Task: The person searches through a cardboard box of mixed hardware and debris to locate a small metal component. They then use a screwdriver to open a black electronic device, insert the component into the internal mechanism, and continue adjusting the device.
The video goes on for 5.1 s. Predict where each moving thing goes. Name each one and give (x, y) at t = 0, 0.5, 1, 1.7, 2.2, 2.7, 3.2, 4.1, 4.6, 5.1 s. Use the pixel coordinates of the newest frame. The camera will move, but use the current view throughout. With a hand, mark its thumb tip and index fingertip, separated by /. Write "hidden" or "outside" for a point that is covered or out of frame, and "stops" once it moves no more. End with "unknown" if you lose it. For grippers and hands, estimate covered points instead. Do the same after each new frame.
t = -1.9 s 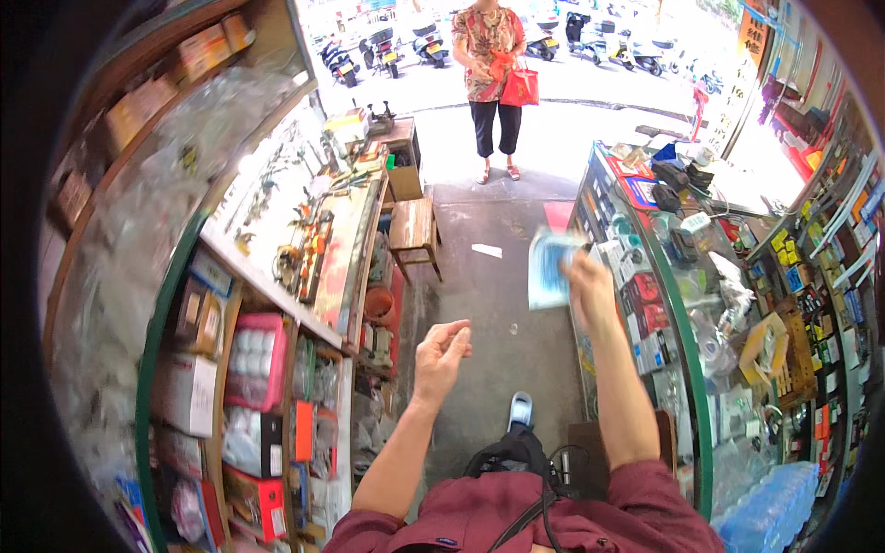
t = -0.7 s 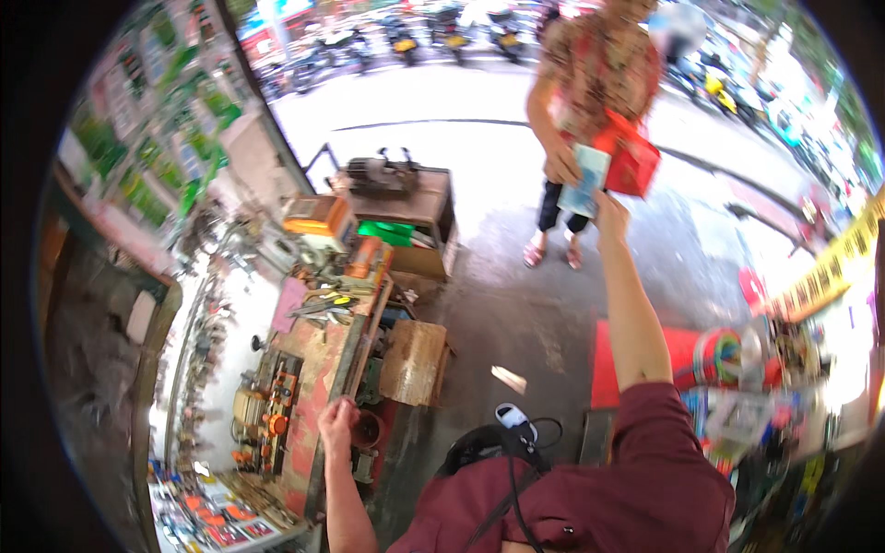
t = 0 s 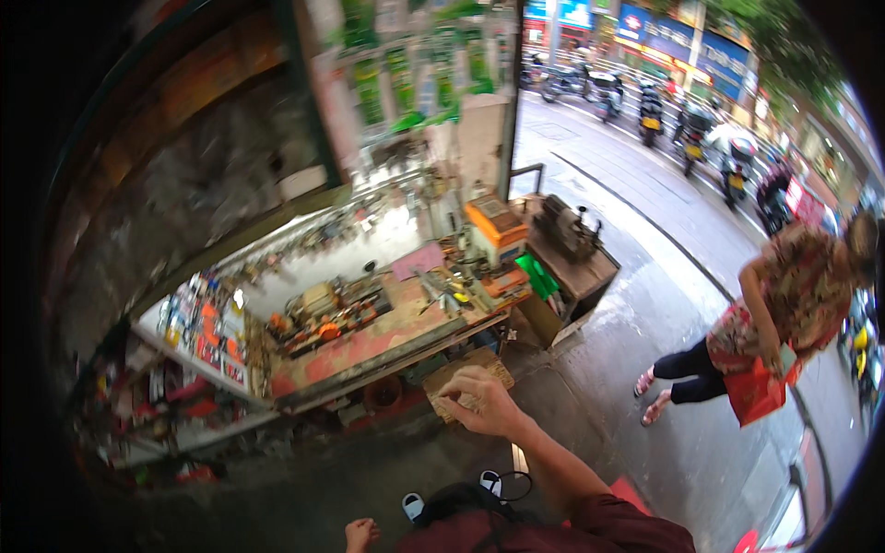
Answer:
left hand: (374, 518)/(377, 520) outside outside outside outside outside unknown
right hand: (446, 397)/(449, 393) outside unknown

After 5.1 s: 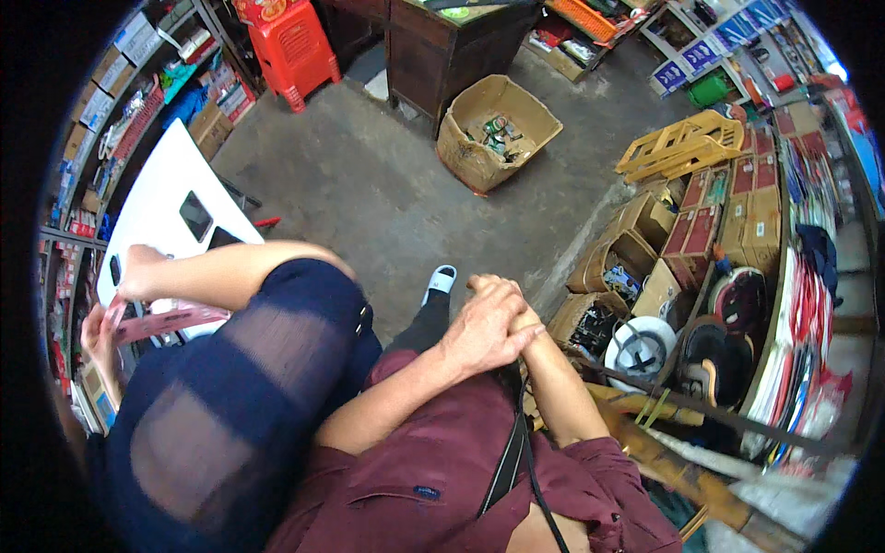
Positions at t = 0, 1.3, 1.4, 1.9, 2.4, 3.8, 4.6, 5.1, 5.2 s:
crushed green beer can: hidden (495, 147) (495, 147) (495, 147) (495, 147) (495, 147) (508, 159) stops
left hand: (541, 331)/(524, 313) (640, 84)/(629, 85) (634, 72)/(623, 75) (566, 102)/(567, 108) (505, 165)/(494, 169) (497, 168)/(487, 169) (494, 171)/(482, 171) (484, 172)/(480, 181) (482, 172)/(479, 181)
right hand: (471, 298)/(474, 285) (591, 125)/(584, 122) (590, 110)/(582, 107) (574, 96)/(568, 97) (540, 117)/(536, 119) (531, 147)/(528, 151) (511, 152)/(504, 152) (515, 150)/(511, 152) (516, 150)/(512, 151)

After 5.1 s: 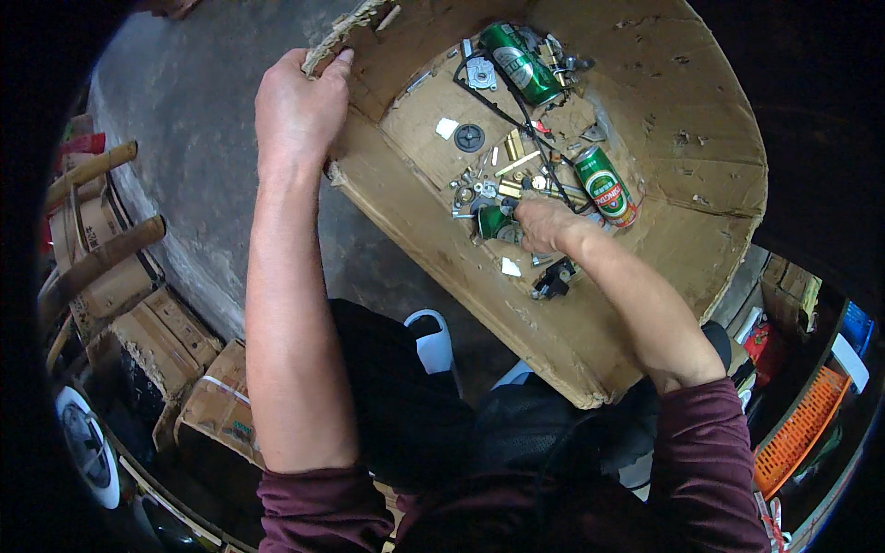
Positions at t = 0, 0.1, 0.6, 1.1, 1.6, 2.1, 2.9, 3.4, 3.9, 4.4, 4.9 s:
worn cardboard box: (546, 180) (549, 176) (546, 172) (543, 158) (551, 158) (548, 165) (547, 174) (554, 176) (558, 180) (548, 186) (548, 187)
green and silver beer can: (523, 65) (523, 65) (523, 65) (494, 63) (412, 142) (423, 146) stops
crushed green beer can: (495, 223) (496, 222) (513, 202) (513, 202) (513, 202) (513, 202) (513, 202) (513, 202) (499, 202) (490, 192) (477, 204)
right hand: (527, 235)/(526, 227) (528, 237)/(527, 228) (518, 154)/(522, 141) (493, 109)/(515, 86) (420, 185)/(443, 133) (565, 137)/(568, 118) (606, 141)/(620, 123) (564, 191)/(565, 180) (524, 228)/(540, 180) (490, 226)/(511, 188) (481, 251)/(489, 220)

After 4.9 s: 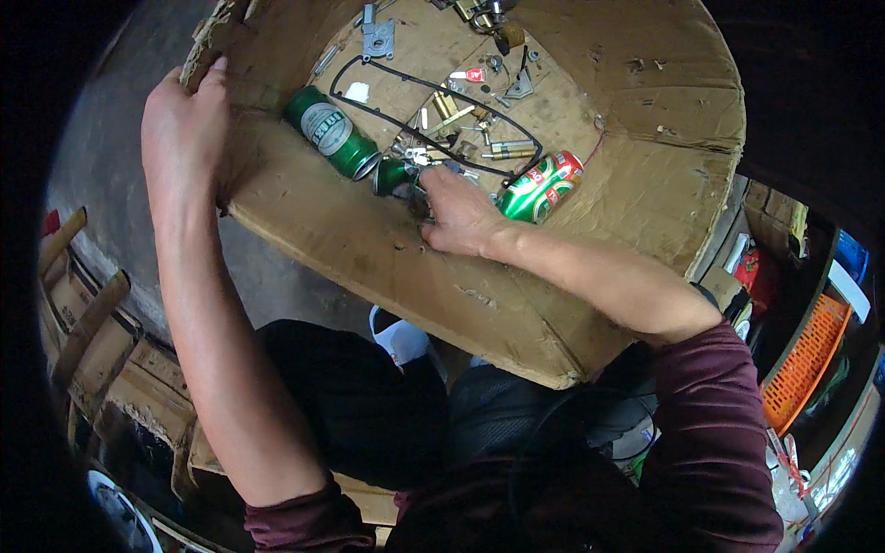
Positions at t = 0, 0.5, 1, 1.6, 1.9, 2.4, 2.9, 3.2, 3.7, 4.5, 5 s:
worn cardboard box: (477, 145) (466, 152) (465, 158) (466, 168) (474, 168) (475, 169) (472, 166) (473, 168) (474, 165) (473, 136) (468, 122)
crushed green beer can: (402, 181) (535, 57) (555, 64) (522, 81) stops
green and red beer can: (539, 188) (539, 188) (539, 188) (528, 196) (541, 194) (541, 140) (526, 138) stops
metal latch plate with round hole: (546, 174) (546, 174) (546, 174) (546, 174) (546, 174) (546, 174) (546, 174) (546, 174) (546, 174) (530, 196) (536, 221)
small black plastic part: (512, 241) (512, 241) (512, 241) (512, 241) (512, 241) (512, 241) (506, 247) (475, 209) stops
left hand: (218, 58)/(202, 71) (222, 56)/(203, 67) (220, 55)/(202, 61) (213, 68)/(206, 79) (215, 55)/(196, 55) (212, 55)/(196, 52) (211, 56)/(195, 55) (214, 54)/(197, 52) (216, 53)/(193, 56) (220, 56)/(209, 70) (223, 61)/(214, 79)
right hand: (426, 227)/(429, 190) (538, 86)/(549, 55) (567, 84)/(584, 47) (552, 187)/(529, 168) (559, 173)/(533, 157) (555, 140)/(539, 111) (526, 249)/(518, 244) (527, 180)/(521, 181) (579, 157)/(574, 153) (554, 210)/(542, 199) (503, 142)/(499, 138)

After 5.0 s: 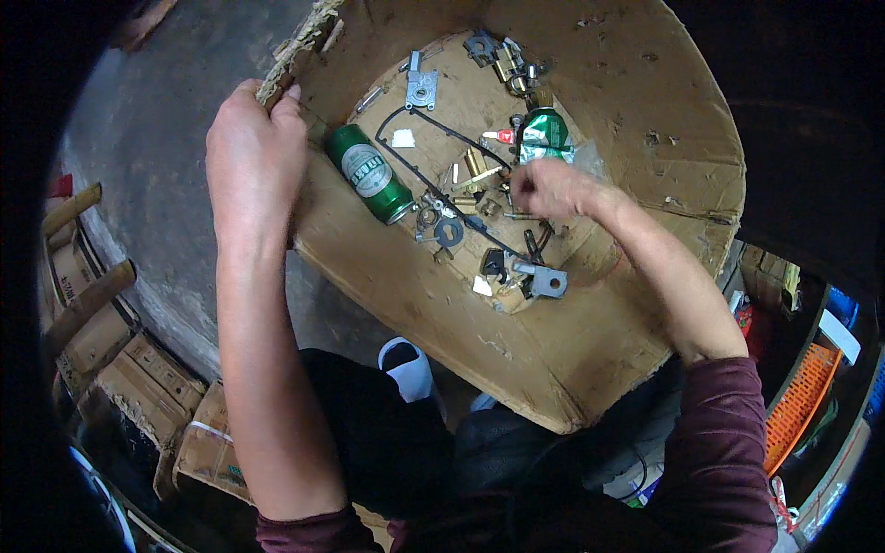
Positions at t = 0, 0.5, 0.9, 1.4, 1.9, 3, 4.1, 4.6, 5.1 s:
worn cardboard box: (509, 191) (503, 183) (503, 172) (514, 177) (511, 184) (497, 197) (501, 204) (497, 210) (505, 209)
black rubber gasket loop: (460, 184) (460, 184) (460, 184) (460, 184) (460, 184) (460, 184) (477, 185) stops
brass padlock: (541, 98) (541, 98) (534, 113) (526, 133) (543, 126) (554, 128) stops
right hand: (525, 204)/(522, 199) (540, 154)/(549, 147) (497, 89)/(506, 56) (525, 138)/(515, 122) (533, 133)/(537, 127) (508, 189)/(499, 172) (442, 259)/(418, 228) (501, 290)/(489, 276) (743, 259)/(757, 239)

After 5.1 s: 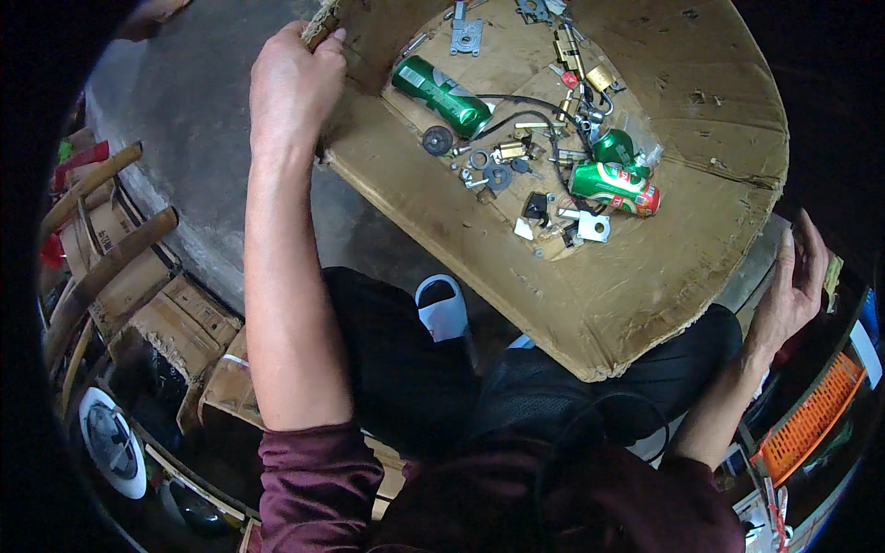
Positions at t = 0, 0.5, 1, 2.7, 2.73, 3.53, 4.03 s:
worn cardboard box: (546, 145) (561, 139) (574, 128) (586, 138) (588, 136) (611, 144) (584, 141)
left hand: (337, 32)/(319, 35) (331, 38)/(313, 42) (329, 64)/(315, 47) (333, 60)/(317, 58) (333, 64)/(317, 62) (340, 68)/(329, 51) (296, 80)/(285, 62)
right hand: (782, 226)/(797, 208) (714, 247)/(727, 222) (713, 252)/(717, 221) (713, 260)/(717, 223) (714, 260)/(718, 224) (712, 268)/(717, 233) (710, 278)/(707, 251)

